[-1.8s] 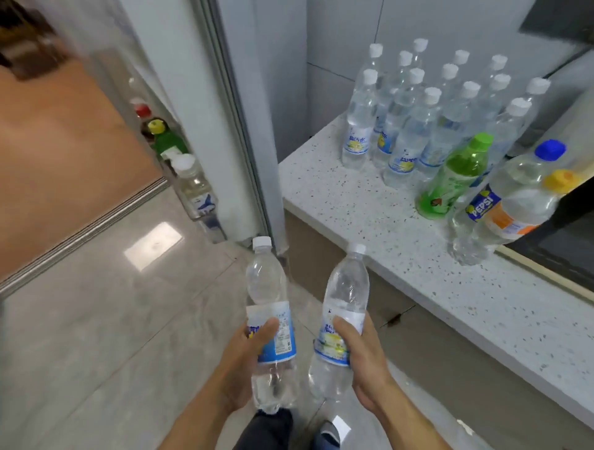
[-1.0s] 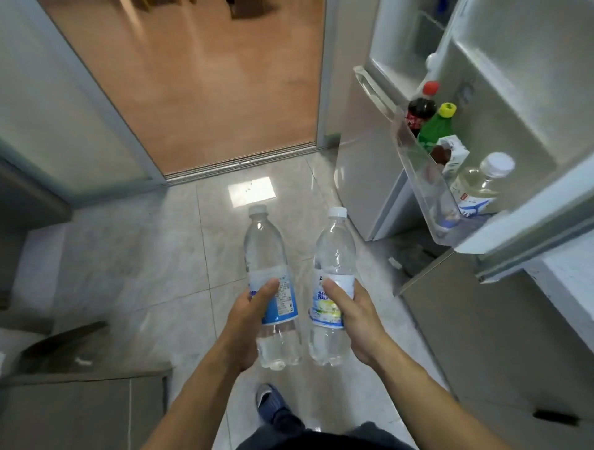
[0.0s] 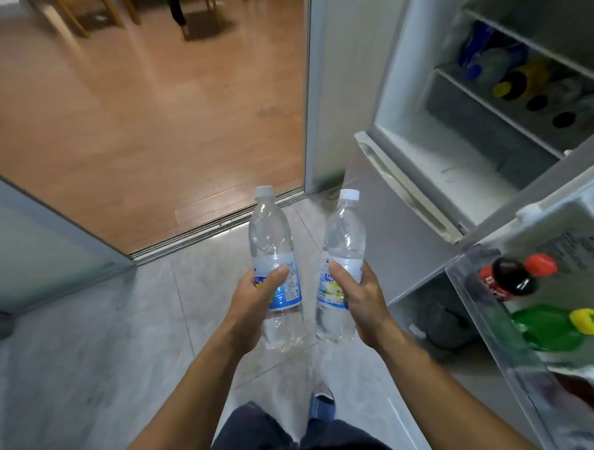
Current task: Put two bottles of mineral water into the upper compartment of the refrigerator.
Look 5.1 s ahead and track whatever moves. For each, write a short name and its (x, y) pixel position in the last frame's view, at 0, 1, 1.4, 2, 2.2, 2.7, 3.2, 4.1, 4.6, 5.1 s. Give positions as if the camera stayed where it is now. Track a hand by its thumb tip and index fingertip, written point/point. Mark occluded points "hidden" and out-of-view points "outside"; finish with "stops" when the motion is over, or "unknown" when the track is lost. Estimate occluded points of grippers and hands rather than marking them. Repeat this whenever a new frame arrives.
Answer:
clear water bottle with white cap and blue label: (276, 271) (374, 65) outside outside outside outside outside outside outside outside
clear water bottle with white cap and blue label: (340, 267) (418, 71) outside outside outside outside outside outside outside outside
left hand: (287, 270)/(289, 265) (381, 77)/(387, 83) outside outside outside outside outside outside unknown
right hand: (331, 264)/(329, 255) (421, 107)/(431, 110) (517, 8)/(549, 2) outside outside outside outside outside (564, 4)/outside outside

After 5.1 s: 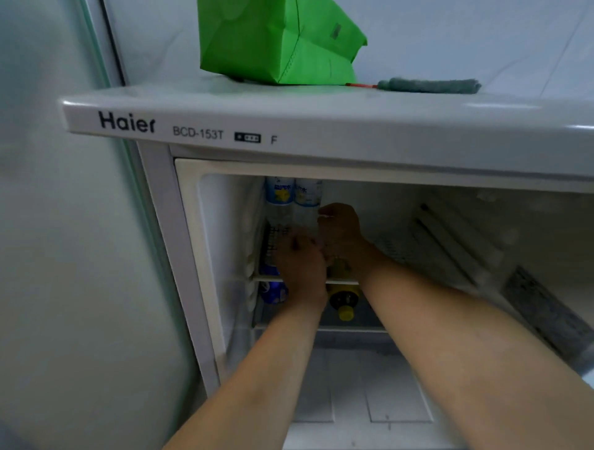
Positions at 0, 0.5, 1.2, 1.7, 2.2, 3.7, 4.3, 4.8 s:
left hand: (298, 239)/(308, 239) (372, 354)/(387, 357) outside outside outside outside outside outside
right hand: (323, 219)/(321, 214) (404, 325)/(396, 339) unknown

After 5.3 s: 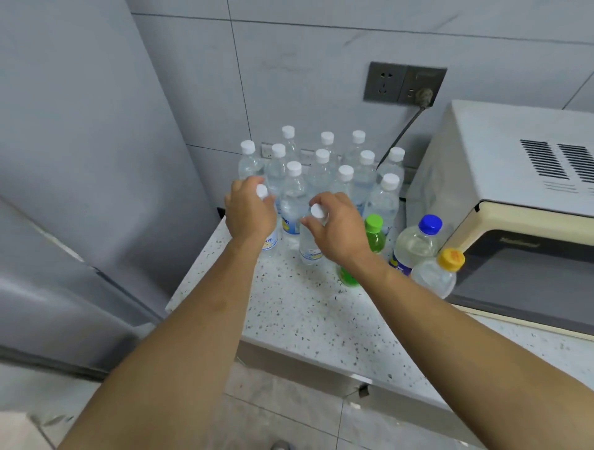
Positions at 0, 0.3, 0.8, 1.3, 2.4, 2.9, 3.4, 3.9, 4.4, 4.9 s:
clear water bottle with white cap and blue label: (265, 223) (269, 251) (274, 270) (272, 281) outside outside outside outside outside outside
clear water bottle with white cap and blue label: (313, 237) (321, 258) (332, 269) (339, 290) outside outside outside outside outside outside
left hand: (270, 194)/(263, 180) (277, 225)/(269, 210) (297, 274)/(265, 246) (294, 304)/(268, 282) outside outside outside outside outside outside
right hand: (305, 220)/(314, 207) (317, 236)/(322, 224) (307, 290)/(336, 256) (314, 303)/(347, 281) outside outside outside outside outside outside

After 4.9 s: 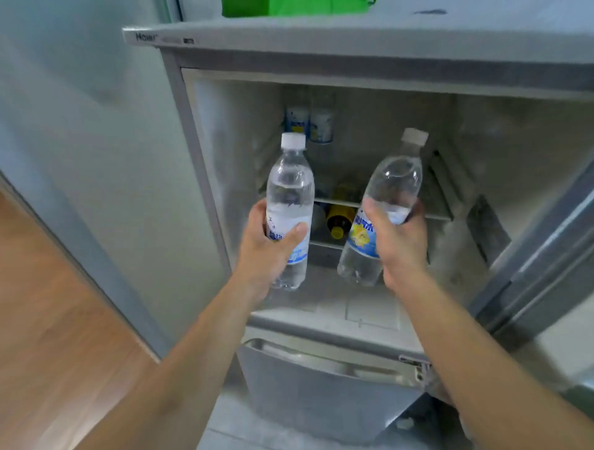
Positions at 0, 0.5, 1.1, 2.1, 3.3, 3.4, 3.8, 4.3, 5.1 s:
clear water bottle with white cap and blue label: (289, 213) (319, 143) (333, 141) (348, 129) (349, 134) (349, 134) hidden hidden hidden
clear water bottle with white cap and blue label: (382, 209) (384, 149) (375, 145) (373, 131) (375, 138) (375, 138) hidden hidden hidden
left hand: (303, 227)/(284, 205) (333, 141)/(317, 130) (341, 162)/(336, 140) (350, 151)/(335, 139) (389, 219)/(391, 246) (413, 270)/(401, 301) outside outside outside
right hand: (364, 200)/(385, 194) (374, 130)/(401, 121) (361, 154)/(390, 145) (361, 149)/(383, 142) (400, 259)/(398, 267) (416, 321)/(411, 336) outside outside unknown

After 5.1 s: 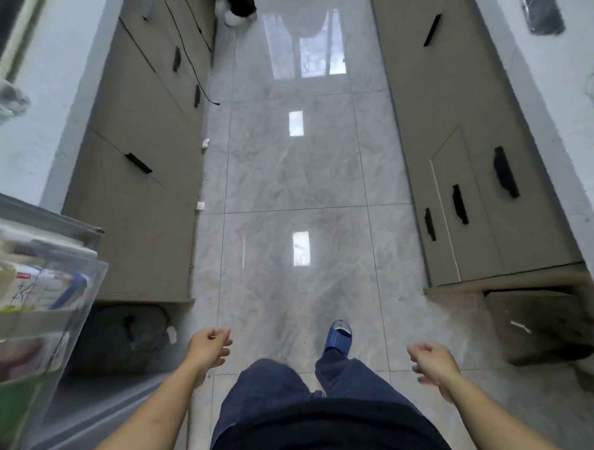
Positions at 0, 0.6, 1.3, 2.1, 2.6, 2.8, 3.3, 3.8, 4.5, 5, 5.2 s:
clear water bottle with white cap and blue label: hidden hidden outside outside outside outside outside outside (3, 214) (130, 201) (178, 209)
clear water bottle with white cap and blue label: hidden hidden outside outside outside outside outside outside outside (79, 140) (123, 160)
left hand: (226, 332)/(229, 339) (213, 297)/(217, 302) (159, 190)/(167, 192) (27, 155)/(37, 156) outside outside outside outside outside (57, 121)/(77, 133) (110, 125)/(129, 146)
right hand: (410, 350)/(412, 359) (330, 187)/(332, 191) (280, 124)/(285, 124) (60, 116)/(64, 117) outside outside outside outside outside (30, 90)/(48, 112) (79, 107)/(99, 139)

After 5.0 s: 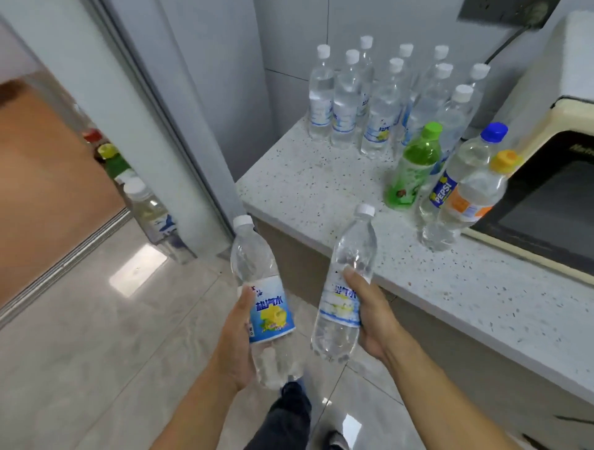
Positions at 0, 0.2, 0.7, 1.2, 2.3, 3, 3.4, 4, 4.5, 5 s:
clear water bottle with white cap and blue label: (264, 302) (224, 342) (85, 388) outside (34, 180) (75, 58) outside outside outside outside
clear water bottle with white cap and blue label: (345, 285) (305, 316) (152, 344) (14, 325) (56, 165) (86, 56) outside outside outside outside
left hand: (256, 292)/(280, 297) (222, 343)/(237, 343) outside/(38, 398) outside outside outside outside outside outside outside
right hand: (339, 276)/(328, 279) (289, 316)/(283, 312) (68, 369)/(88, 359) outside outside (2, 20)/(38, 27) outside outside outside outside

